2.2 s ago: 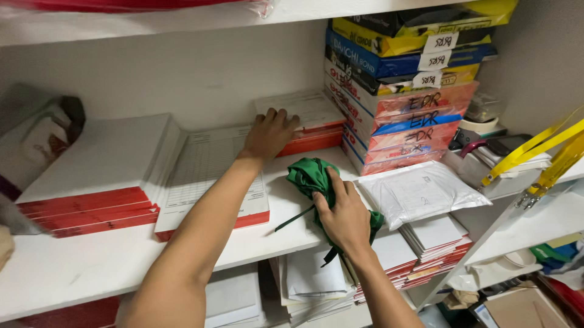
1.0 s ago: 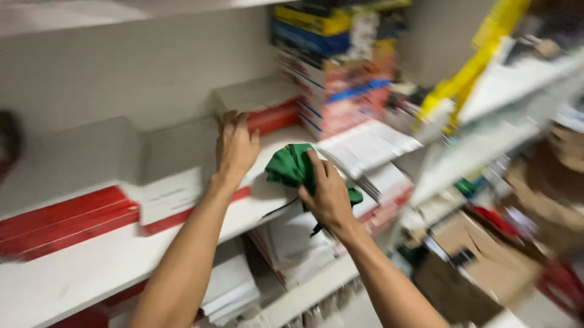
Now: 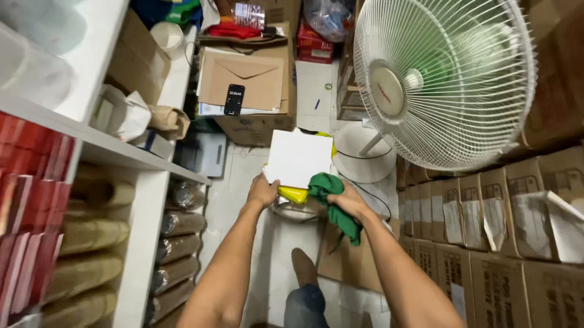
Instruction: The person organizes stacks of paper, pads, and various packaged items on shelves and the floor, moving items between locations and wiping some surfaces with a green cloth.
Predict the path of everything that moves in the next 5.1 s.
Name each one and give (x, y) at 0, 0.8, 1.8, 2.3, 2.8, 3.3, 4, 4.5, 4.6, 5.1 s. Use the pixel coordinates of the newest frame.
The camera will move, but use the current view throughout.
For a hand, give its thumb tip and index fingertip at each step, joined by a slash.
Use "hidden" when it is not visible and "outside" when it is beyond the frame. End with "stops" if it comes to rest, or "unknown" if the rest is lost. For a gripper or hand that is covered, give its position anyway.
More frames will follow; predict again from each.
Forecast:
green cloth: (332, 200) (297, 214) hidden hidden hidden hidden hidden hidden hidden hidden
white pad with brown backing: (299, 159) (273, 154) hidden hidden hidden hidden hidden hidden hidden hidden
left hand: (285, 181)/(269, 174) (251, 169)/(252, 161) unknown
right hand: (321, 205)/(328, 189) (291, 213)/(296, 188) unknown

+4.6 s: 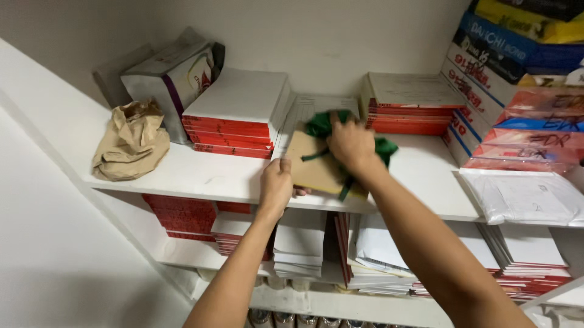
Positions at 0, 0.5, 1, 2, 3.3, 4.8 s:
green cloth: (330, 129) (335, 141) (337, 145) (319, 145) (334, 147) (311, 128)
printed form pad with red binding: (413, 90) (413, 90) (413, 90) (413, 90) (413, 90) (411, 105)
white pad with brown backing: (321, 162) (321, 166) (323, 170) (280, 179) (258, 154) (312, 177)
left hand: (286, 165)/(296, 170) (286, 167)/(297, 175) (281, 167)/(291, 173) (232, 171)/(240, 171) (204, 138)/(222, 141) (270, 152)/(274, 156)
right hand: (334, 140)/(336, 132) (339, 149)/(341, 132) (343, 153)/(349, 132) (320, 165)/(331, 130) (315, 139)/(322, 123) (405, 133)/(404, 124)

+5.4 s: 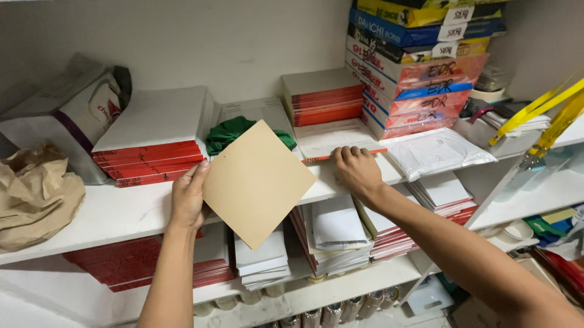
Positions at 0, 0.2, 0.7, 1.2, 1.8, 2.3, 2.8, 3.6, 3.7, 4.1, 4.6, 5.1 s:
green cloth: (233, 132) (233, 132) (233, 132) (233, 132) (233, 132) (233, 132) (344, 176) outside outside outside outside outside
printed form pad with red binding: (336, 139) (337, 140) (342, 141) (345, 149) hidden hidden hidden hidden hidden hidden hidden hidden
white pad with brown backing: (258, 182) (259, 183) (262, 184) (334, 100) (338, 142) (334, 141) (348, 147) stops
white pad with brown backing: hidden hidden hidden hidden hidden hidden outside outside outside outside outside (451, 289)
left hand: (209, 167)/(214, 168) (210, 168)/(214, 169) (213, 166)/(218, 168) (315, 110)/(314, 102) (332, 173)/(323, 157) (296, 160)/(287, 133) (344, 168)/(348, 148) outside outside outside outside (432, 281)/(441, 274)
right hand: (342, 168)/(339, 154) (343, 166)/(342, 154) (348, 167)/(347, 162) (374, 86)/(384, 83) (366, 153)/(381, 142) (372, 161)/(377, 158) (314, 229)/(347, 166) outside outside outside outside outside/(484, 316)

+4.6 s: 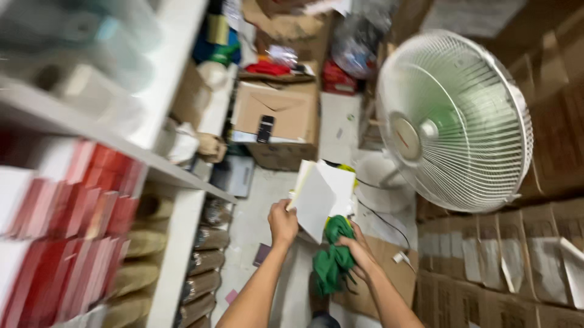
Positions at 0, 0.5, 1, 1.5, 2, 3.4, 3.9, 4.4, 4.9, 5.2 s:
green cloth: (334, 255) outside hidden hidden hidden hidden hidden hidden hidden hidden
white pad with brown backing: (313, 199) (128, 287) hidden outside outside hidden hidden outside outside outside
left hand: (294, 213)/(293, 203) outside outside outside outside outside unknown
right hand: (340, 248)/(345, 224) (185, 319)/(185, 256) unknown

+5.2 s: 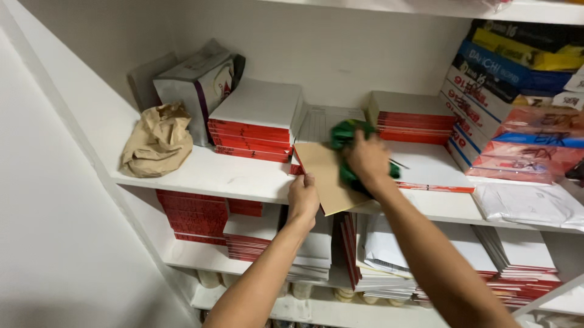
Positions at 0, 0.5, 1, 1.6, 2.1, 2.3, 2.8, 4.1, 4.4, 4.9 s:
green cloth: (351, 146) (342, 148) (404, 207) (497, 248) (476, 248) (473, 251) (487, 304) outside outside outside
white pad with brown backing: (333, 176) (332, 180) (360, 155) (436, 163) (427, 161) (427, 162) (441, 166) hidden hidden hidden
left hand: (311, 179)/(314, 180) (312, 181)/(313, 179) (345, 163)/(335, 148) (423, 189)/(437, 185) (438, 187)/(431, 175) (438, 185)/(432, 174) (453, 192)/(447, 169) outside outside outside
right hand: (345, 155)/(358, 137) (332, 153)/(346, 133) (398, 206)/(415, 180) (494, 250)/(523, 218) (470, 250)/(494, 220) (467, 253)/(490, 223) (477, 317)/(524, 281) outside outside outside

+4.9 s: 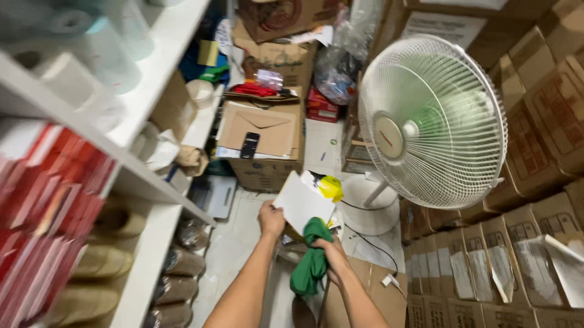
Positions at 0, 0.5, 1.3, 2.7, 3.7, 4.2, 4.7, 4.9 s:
green cloth: (312, 255) (183, 321) hidden hidden hidden hidden hidden hidden
white pad with brown backing: (304, 203) outside hidden hidden hidden hidden hidden hidden
left hand: (281, 211)/(281, 203) (76, 319)/(79, 292) unknown
right hand: (315, 249)/(320, 239) (199, 309)/(190, 295) unknown

